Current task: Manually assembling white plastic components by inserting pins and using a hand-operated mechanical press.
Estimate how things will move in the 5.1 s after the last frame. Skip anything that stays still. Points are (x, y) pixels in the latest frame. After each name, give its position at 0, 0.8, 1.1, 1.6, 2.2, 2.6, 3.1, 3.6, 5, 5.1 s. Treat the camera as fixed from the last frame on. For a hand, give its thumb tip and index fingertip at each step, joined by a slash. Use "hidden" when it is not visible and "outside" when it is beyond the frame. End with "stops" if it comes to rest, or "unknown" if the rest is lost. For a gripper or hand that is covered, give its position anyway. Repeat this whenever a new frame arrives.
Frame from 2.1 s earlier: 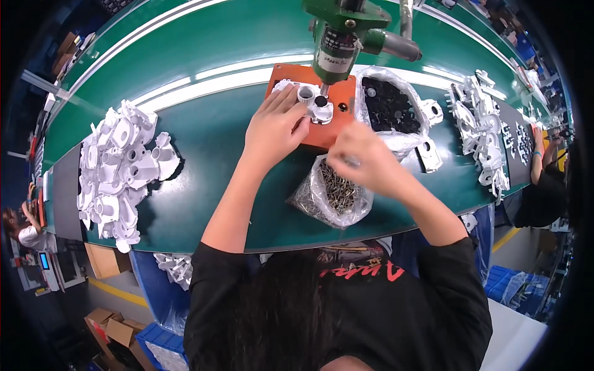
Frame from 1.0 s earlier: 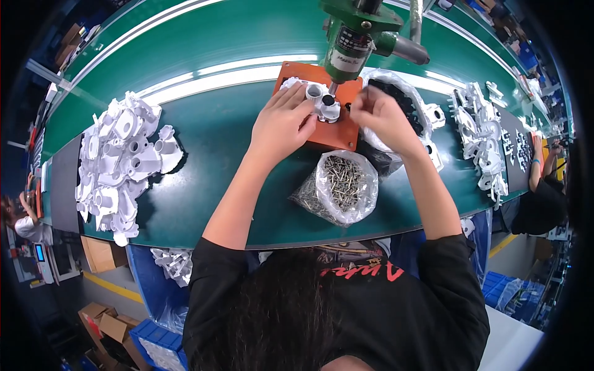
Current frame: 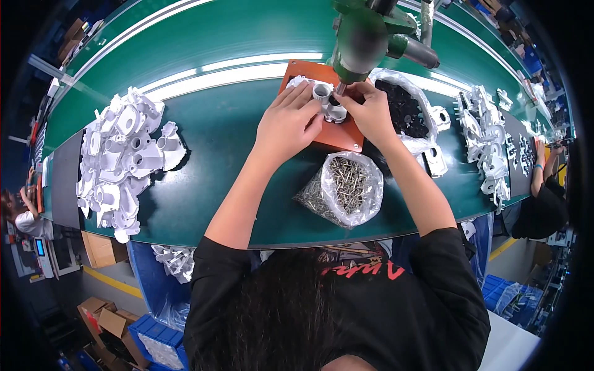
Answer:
metal press lever with red knob: (427, 22) (427, 22) (438, 10) (431, 140) (430, 2) stops
white plastic assembly: (321, 99) (322, 98) (328, 97) (325, 99) (318, 91) (492, 67) stops
white plastic housing with tube: (171, 147) (171, 147) (171, 147) (171, 147) (171, 147) (171, 147) (170, 145) (365, 172) (329, 95) (327, 95)
white plastic plate with pegs: (440, 118) (440, 118) (440, 118) (440, 118) (440, 118) (440, 118) (435, 104) (382, 200) hidden hidden
left hand: (318, 115)/(315, 106) (317, 114)/(318, 103) (319, 113)/(321, 101) (314, 115)/(313, 109) (324, 93)/(319, 72) (263, 64)/(250, 45) (170, 129)/(165, 130) (354, 157)/(354, 138) (300, 109)/(306, 97) (301, 111)/(306, 99)
right hand: (337, 95)/(341, 92) (402, 80)/(400, 64) unknown

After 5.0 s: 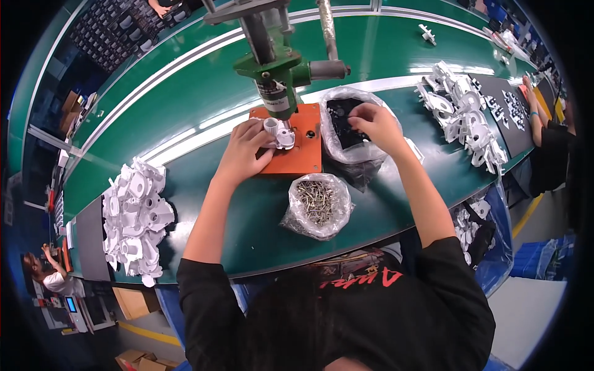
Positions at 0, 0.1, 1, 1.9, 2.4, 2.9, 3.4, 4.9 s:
metal press lever with red knob: (327, 23) (327, 23) (327, 23) (327, 23) (327, 23) (327, 23) (327, 23) outside
white plastic housing with tube: (278, 133) (277, 133) (267, 139) (263, 144) (256, 145) (245, 145) (245, 146) (240, 148)
small black round cap: hidden (326, 125) (289, 132) stops
small metal pin: hidden hidden hidden (313, 194) (294, 164) (285, 170) (301, 137) hidden
left hand: (267, 149)/(268, 139) (268, 151)/(268, 140) (281, 149)/(277, 140) (280, 149)/(275, 138) (291, 154)/(276, 135) (288, 155)/(275, 135) (296, 159)/(277, 135) (294, 153)/(281, 133)
right hand: (351, 120)/(353, 117) (331, 122)/(332, 119) (292, 131)/(297, 126) (320, 195)/(322, 191) (302, 166)/(306, 164) (286, 168)/(287, 166) (303, 136)/(302, 129) outside

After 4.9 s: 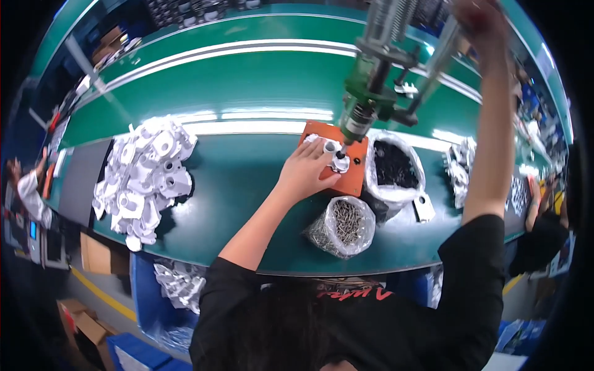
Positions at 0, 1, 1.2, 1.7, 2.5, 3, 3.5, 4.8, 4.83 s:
metal press lever with red knob: (440, 58) (406, 75) stops
white plastic housing with tube: (330, 153) (331, 93) (413, 111) stops
white plastic housing with tube: hidden hidden hidden (155, 145) (341, 209) (326, 197) (329, 208) (326, 158) (327, 155)
white plastic plate with pegs: hidden (444, 150) (449, 157) (444, 156) (343, 202) (346, 221) (342, 222) hidden hidden
left hand: (332, 174)/(326, 152) (301, 113)/(291, 101) (293, 122)/(284, 106) (166, 156)/(159, 143) (350, 215)/(329, 196) (331, 197)/(329, 179) (327, 203)/(329, 189) (312, 167)/(314, 161) (314, 164)/(315, 157)
right hand: outside/(439, 5) (434, 152)/(444, 145) (439, 160)/(448, 153) (451, 154)/(451, 145) (356, 191)/(335, 199) (354, 209)/(347, 183) (349, 208)/(341, 191) (381, 153)/(382, 151) (381, 152)/(383, 150)

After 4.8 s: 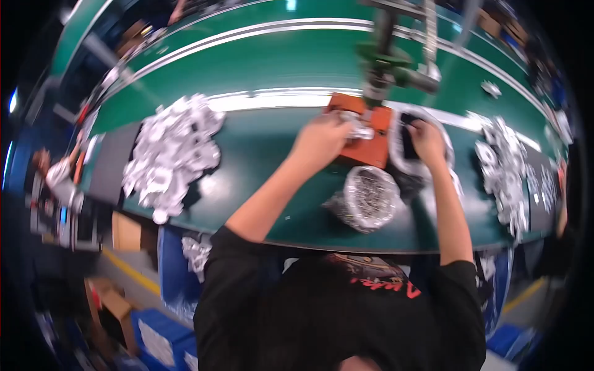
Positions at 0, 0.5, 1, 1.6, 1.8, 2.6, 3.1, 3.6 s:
small black round cap: hidden (416, 127) (371, 125) (364, 126) stops
small metal pin: hidden hidden hidden hidden hidden (362, 178) (369, 127) (365, 126)
left hand: (341, 134)/(342, 127) (360, 137)/(359, 127) (350, 138)/(348, 127) stops
right hand: (410, 127)/(413, 126) (415, 124)/(419, 123) (373, 120)/(372, 116) (371, 124)/(379, 107) (372, 164)/(374, 156) (367, 182)/(368, 178) (374, 124)/(376, 125) (367, 125)/(370, 125)

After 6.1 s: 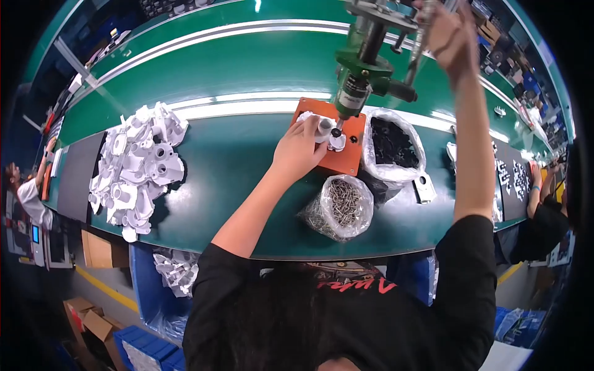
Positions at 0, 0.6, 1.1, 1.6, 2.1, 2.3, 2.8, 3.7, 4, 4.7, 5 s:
metal press lever with red knob: (420, 42) (404, 55) stops
white plastic housing with tube: (325, 131) (303, 127) (268, 70) stops
white plastic housing with tube: hidden hidden (167, 127) (172, 114) (305, 216) (318, 218) (327, 176) (326, 133) (321, 133) stops
white plastic plate with pegs: hidden (455, 133) (462, 131) (422, 153) (328, 193) (340, 197) (353, 175) hidden hidden hidden hidden
small black round cap: hidden hidden hidden hidden hidden hidden hidden hidden (358, 130) (334, 135) (332, 134)
left hand: (325, 142)/(317, 117) (304, 121)/(304, 103) (241, 90)/(227, 75) (164, 111)/(160, 102) (308, 166)/(315, 166) (316, 166)/(331, 170) (303, 185)/(314, 160) (318, 144)/(319, 135) (315, 145)/(313, 140) (319, 145)/(316, 139) (318, 146)/(317, 138)
right hand: (462, 11)/outside (435, 149)/(447, 136) (460, 142)/(465, 134) (431, 149)/(426, 141) (337, 189)/(324, 175) (347, 191)/(333, 178) (363, 177)/(356, 162) (383, 148)/(384, 147) (365, 134)/(365, 126) (336, 140)/(335, 133) (339, 153)/(336, 140)

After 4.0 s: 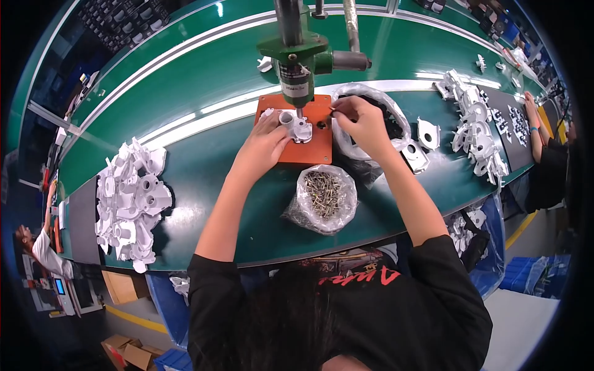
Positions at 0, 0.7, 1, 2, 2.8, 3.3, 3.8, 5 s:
metal press lever with red knob: (351, 22) (351, 22) (351, 22) (351, 22) (351, 22) (366, 14) (354, 130) outside
small black round cap: (331, 111) (307, 123) (303, 122) (304, 122) (304, 122) (304, 122) (304, 122) hidden
small metal pin: hidden hidden hidden (322, 186) (306, 121) hidden hidden hidden
left hand: (287, 138)/(284, 134) (291, 138)/(287, 132) (290, 138)/(287, 130) (290, 138)/(288, 129) (291, 138)/(289, 130) (294, 135)/(292, 127) (291, 142)/(288, 134) (288, 124)/(284, 100)
right hand: (337, 114)/(336, 105) (307, 127)/(305, 121) (313, 141)/(305, 128) (328, 187)/(328, 182) (306, 120)/(307, 115) outside (393, 257)/(402, 236) (353, 1)/outside

